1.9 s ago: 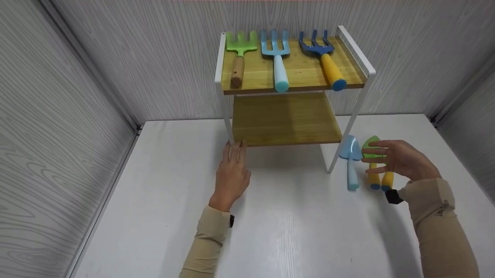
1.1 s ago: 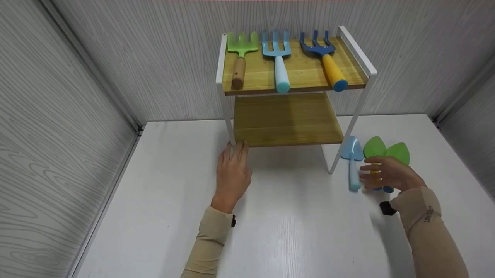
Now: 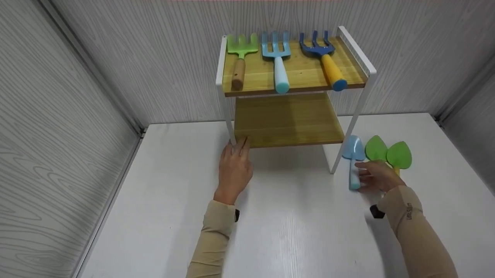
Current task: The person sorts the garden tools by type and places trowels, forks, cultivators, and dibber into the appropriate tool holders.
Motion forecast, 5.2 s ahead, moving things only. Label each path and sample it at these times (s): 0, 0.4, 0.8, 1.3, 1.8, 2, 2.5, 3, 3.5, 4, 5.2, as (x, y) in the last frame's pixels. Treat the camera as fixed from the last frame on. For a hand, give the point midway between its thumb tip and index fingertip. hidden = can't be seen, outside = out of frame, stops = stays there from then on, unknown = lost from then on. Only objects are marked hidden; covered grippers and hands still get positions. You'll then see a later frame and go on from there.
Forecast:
light blue trowel: (353, 161) (353, 161) (353, 161) (351, 162) (356, 162) (356, 162) (355, 164) (355, 163) (360, 162) (365, 156) (375, 154)
right hand: (352, 163) (352, 163) (350, 165) (347, 169) (353, 168) (354, 168) (353, 168) (357, 169) (360, 168) (366, 164) (375, 168)

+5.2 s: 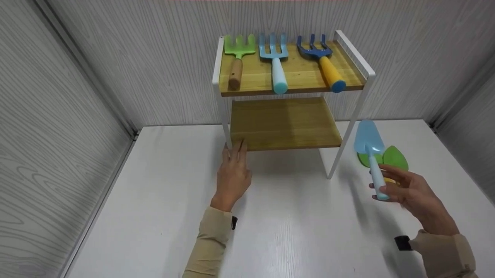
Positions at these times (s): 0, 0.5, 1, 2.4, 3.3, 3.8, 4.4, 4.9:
light blue trowel: (373, 158) (371, 160) (371, 162) (336, 156) (308, 142) (297, 139) (286, 137) (276, 133)
right hand: (373, 173) (372, 176) (373, 180) (340, 172) (312, 158) (302, 153) (291, 148) (279, 142)

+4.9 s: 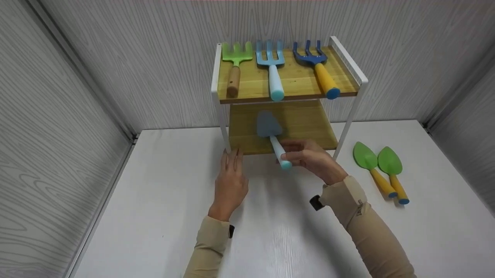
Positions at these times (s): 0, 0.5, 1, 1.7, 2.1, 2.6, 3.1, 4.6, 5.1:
light blue trowel: (273, 137) (264, 131) (252, 126) stops
right hand: (277, 146) (265, 137) (250, 133) (248, 132) (254, 133) (270, 133) (285, 136) (311, 141) (321, 142)

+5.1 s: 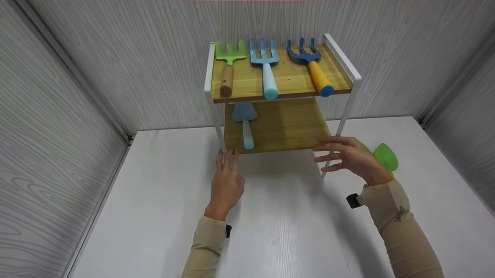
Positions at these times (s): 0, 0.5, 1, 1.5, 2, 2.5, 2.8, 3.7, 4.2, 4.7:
green trowel with yellow handle: (365, 148) (365, 148) (365, 148) (365, 148) (365, 148) (365, 148) (365, 148) (365, 148) (365, 148) (359, 166)
right hand: (316, 140) (324, 144) (335, 145) (352, 146) (368, 148) (374, 153) (380, 153) (381, 158) (376, 166) (369, 170)

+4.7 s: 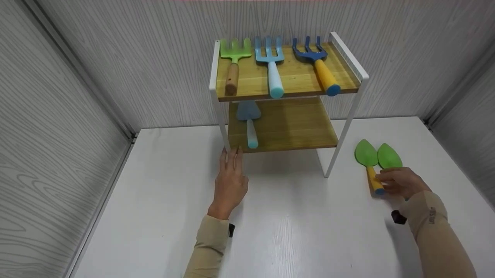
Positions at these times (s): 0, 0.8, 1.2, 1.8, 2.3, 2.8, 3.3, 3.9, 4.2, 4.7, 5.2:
green trowel with yellow handle: (370, 167) (367, 167) (363, 166) (367, 163) (370, 161) (369, 160) (368, 161) (368, 162) (367, 164) (362, 168) (350, 166)
right hand: (374, 170) (367, 172) (364, 173) (368, 171) (371, 170) (372, 170) (371, 173) (371, 176) (370, 178) (366, 182) (355, 181)

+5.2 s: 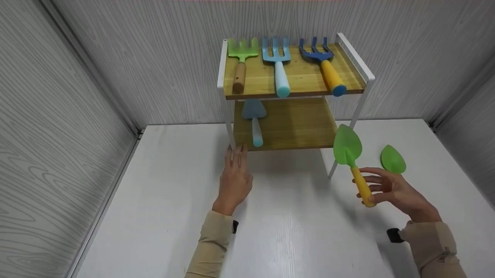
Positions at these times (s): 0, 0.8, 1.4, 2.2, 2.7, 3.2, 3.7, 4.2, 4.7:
green trowel with yellow handle: (353, 166) (338, 157) (322, 146) (311, 134) (304, 130) (295, 127) (291, 126) (286, 121) (286, 121)
right hand: (358, 182) (342, 172) (327, 161) (312, 145) (305, 137) (298, 131) (292, 130) (288, 127) (290, 125)

